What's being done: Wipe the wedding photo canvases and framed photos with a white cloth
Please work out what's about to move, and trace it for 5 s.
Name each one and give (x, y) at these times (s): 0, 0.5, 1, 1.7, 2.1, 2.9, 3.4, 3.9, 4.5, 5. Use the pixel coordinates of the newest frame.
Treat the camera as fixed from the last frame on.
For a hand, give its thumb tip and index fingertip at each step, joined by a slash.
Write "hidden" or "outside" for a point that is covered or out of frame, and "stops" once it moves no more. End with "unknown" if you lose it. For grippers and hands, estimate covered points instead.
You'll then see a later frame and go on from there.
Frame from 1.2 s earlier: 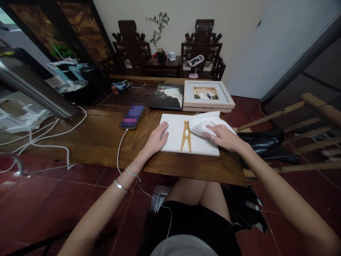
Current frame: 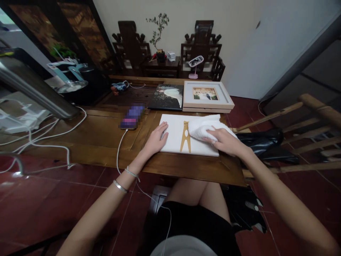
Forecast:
white cloth: (210, 129) (205, 116) (213, 146) (209, 124) (214, 147) (199, 125) (196, 140) (193, 119) (193, 143) (192, 118)
right hand: (205, 139)/(204, 140) (200, 120)/(200, 122) (211, 159)/(209, 162) (201, 133)/(201, 135) (213, 162)/(212, 165) (191, 141)/(183, 137) (192, 158)/(180, 153) (186, 131)/(179, 128) (188, 162)/(179, 158) (184, 129)/(179, 127)

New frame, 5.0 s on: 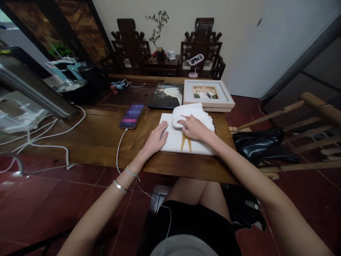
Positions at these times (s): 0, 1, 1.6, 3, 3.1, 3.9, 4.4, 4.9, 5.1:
white cloth: (192, 117) (192, 118) (182, 143) (210, 118) (213, 126) (208, 115) (215, 141) (211, 118) (211, 115)
left hand: (168, 132)/(171, 125) (168, 131)/(170, 125) (158, 123)/(165, 118) (168, 132)/(170, 126) stops
right hand: (184, 128)/(179, 126) (186, 127)/(180, 126) (177, 162)/(171, 160) (207, 125)/(202, 128) (210, 137)/(204, 139) (206, 124)/(201, 123) (223, 156)/(219, 162) (215, 127)/(215, 129) (213, 121)/(212, 124)

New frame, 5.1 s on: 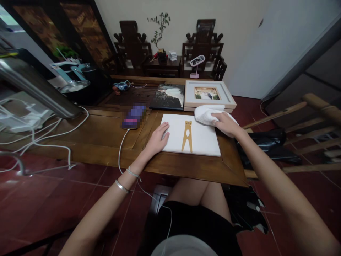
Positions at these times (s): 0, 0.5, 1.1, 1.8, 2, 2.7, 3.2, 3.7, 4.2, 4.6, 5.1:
white cloth: (212, 116) (223, 150) (212, 117) (221, 148) (217, 137) (216, 131) (214, 131) (213, 120) (216, 139) (213, 118) (218, 143)
right hand: (214, 122)/(213, 125) (229, 169)/(223, 173) (211, 122)/(210, 124) (225, 165)/(223, 170) (221, 150)/(220, 155) (214, 143)/(210, 145) (217, 143)/(220, 146) (210, 131)/(208, 133) (225, 152)/(226, 155) (214, 125)/(214, 128) (224, 159)/(224, 164)

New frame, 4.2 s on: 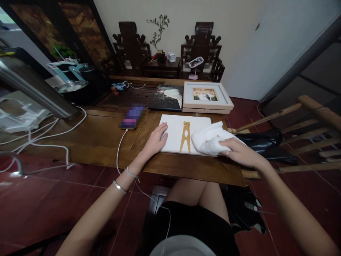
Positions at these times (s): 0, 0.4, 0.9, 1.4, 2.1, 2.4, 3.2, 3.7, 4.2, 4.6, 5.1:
white cloth: (214, 139) (211, 118) (216, 143) (211, 125) (216, 148) (211, 135) (193, 147) (194, 120) (192, 140) (194, 123) (177, 139)
left hand: (168, 134)/(170, 127) (168, 133)/(170, 127) (168, 133)/(169, 127) (168, 133)/(169, 127) (168, 133)/(170, 127) (168, 133)/(170, 127) (168, 133)/(171, 126) (168, 133)/(170, 127) (166, 134)/(170, 126) (168, 133)/(170, 126) (154, 123)/(160, 117)
right hand: (222, 152)/(224, 155) (211, 126)/(212, 128) (222, 159)/(221, 164) (212, 135)/(214, 137) (222, 165)/(220, 171) (214, 146)/(214, 150) (197, 170)/(187, 171) (190, 129)/(185, 130) (186, 161)/(178, 158) (188, 135)/(182, 134) (172, 157)/(165, 156)

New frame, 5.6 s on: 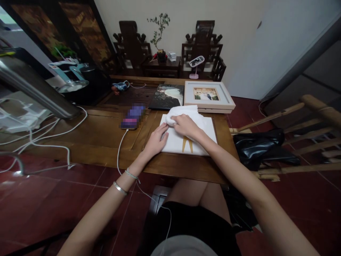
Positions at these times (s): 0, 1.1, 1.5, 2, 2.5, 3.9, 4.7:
white cloth: (184, 117) (215, 136) (213, 120) (215, 141) (214, 121) (215, 150) (195, 141)
right hand: (177, 125)/(172, 124) (219, 149)/(217, 153) (208, 129)/(203, 129) (218, 156)/(215, 160) (210, 133)/(205, 132) (220, 167)/(212, 169) (194, 159)/(187, 160)

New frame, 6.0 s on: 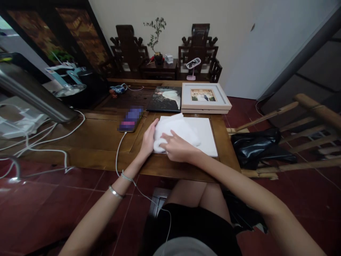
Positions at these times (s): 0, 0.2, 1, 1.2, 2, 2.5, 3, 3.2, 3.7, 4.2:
white cloth: (175, 133) (186, 139) (202, 119) (214, 131) (210, 130) (211, 132) (209, 123) (213, 140) (206, 120) (211, 132)
left hand: (155, 125)/(160, 120) (162, 129)/(165, 124) (167, 136)/(169, 129) stops
right hand: (169, 150)/(163, 147) (184, 152)/(178, 154) (198, 123)/(193, 124) (209, 140)/(205, 141) (205, 144)/(198, 142) (209, 145)/(204, 146) (205, 134)/(201, 135) (212, 154)/(209, 158) (206, 127)/(203, 130) (207, 140)/(204, 143)

